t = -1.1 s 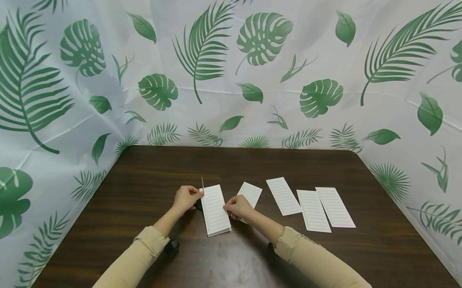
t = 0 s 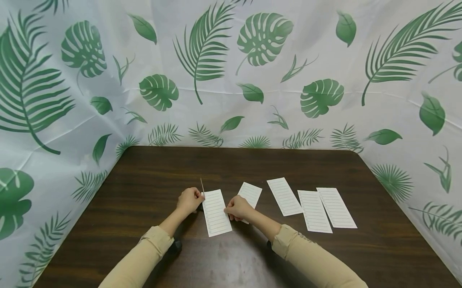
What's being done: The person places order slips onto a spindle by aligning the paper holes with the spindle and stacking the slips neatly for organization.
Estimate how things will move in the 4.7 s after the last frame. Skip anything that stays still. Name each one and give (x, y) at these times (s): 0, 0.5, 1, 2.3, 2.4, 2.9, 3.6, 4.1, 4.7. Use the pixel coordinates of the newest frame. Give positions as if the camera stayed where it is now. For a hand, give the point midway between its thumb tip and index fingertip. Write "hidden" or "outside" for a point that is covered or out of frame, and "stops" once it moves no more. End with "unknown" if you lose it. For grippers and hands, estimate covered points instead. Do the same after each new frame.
white lined order slip: (249, 197) (249, 197) (249, 197) (249, 197) (249, 197) (249, 197) (245, 206) stops
right hand: (234, 212) (236, 213) (235, 212) (244, 206) (246, 205) (255, 202) stops

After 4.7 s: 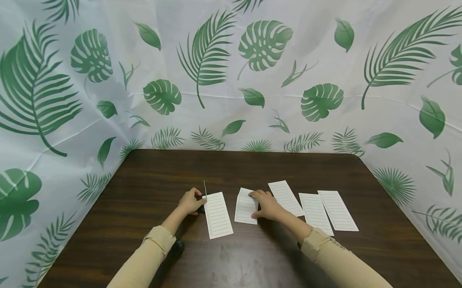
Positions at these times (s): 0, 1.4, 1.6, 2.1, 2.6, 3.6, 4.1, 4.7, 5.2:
white lined order slip: (246, 206) (246, 201) (247, 199) (245, 206) (246, 208) (257, 201) (257, 192) (254, 195) (250, 192)
right hand: (258, 205) (260, 201) (260, 199) (260, 192) (266, 191) (268, 189) (264, 198) stops

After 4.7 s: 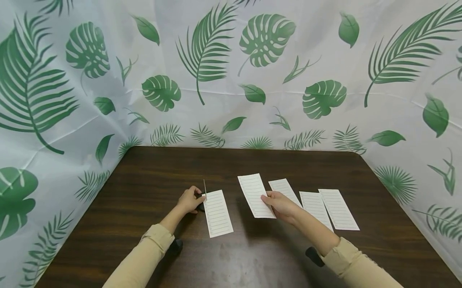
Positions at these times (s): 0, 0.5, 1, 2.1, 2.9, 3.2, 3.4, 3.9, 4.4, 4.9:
white lined order slip: (256, 195) (252, 192) (244, 191) (220, 190) (216, 189) (216, 190) (216, 190) (215, 192) (215, 193) (216, 198)
left hand: (211, 195) (211, 195) (207, 193) (207, 175) (212, 175) (212, 176) (212, 176) (212, 177) (211, 176) (213, 182)
right hand: (265, 196) (264, 195) (257, 194) (234, 191) (231, 190) (231, 192) (231, 193) (230, 195) (233, 201) (237, 207)

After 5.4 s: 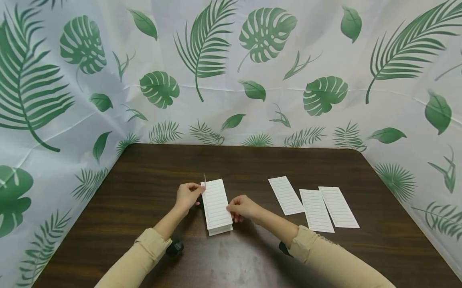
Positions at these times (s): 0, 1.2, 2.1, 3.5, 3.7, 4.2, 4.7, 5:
right hand: (235, 211) (238, 217) (238, 216) (246, 221) (249, 218) (267, 202) (285, 195) (290, 194)

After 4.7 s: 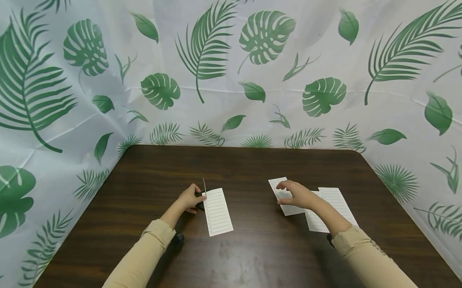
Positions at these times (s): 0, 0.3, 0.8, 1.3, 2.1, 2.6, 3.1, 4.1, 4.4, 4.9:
white lined order slip: (286, 196) (286, 196) (286, 196) (285, 197) (285, 197) (279, 183) (275, 181) (270, 179) (266, 181) (255, 186)
right hand: (285, 195) (290, 194) (295, 195) (292, 197) (290, 194) (288, 175) (290, 184) (286, 186) (283, 187) (271, 192)

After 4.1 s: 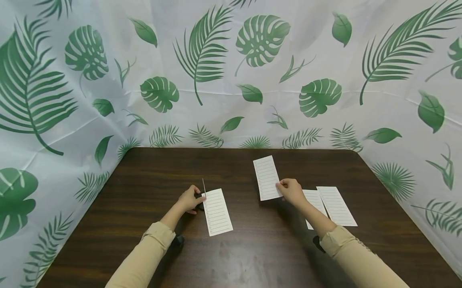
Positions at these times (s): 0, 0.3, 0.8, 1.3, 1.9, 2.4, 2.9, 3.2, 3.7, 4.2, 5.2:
white lined order slip: (267, 178) (264, 179) (252, 184) (237, 187) (225, 184) (216, 185) (214, 187) (215, 188) (215, 190) (215, 190) (217, 206)
left hand: (210, 195) (210, 195) (209, 194) (206, 189) (207, 173) (207, 169) (211, 173) (212, 175) (212, 175) (212, 174) (211, 190)
right hand: (284, 185) (281, 187) (269, 191) (255, 195) (242, 191) (234, 194) (232, 195) (233, 196) (232, 198) (232, 199) (233, 211)

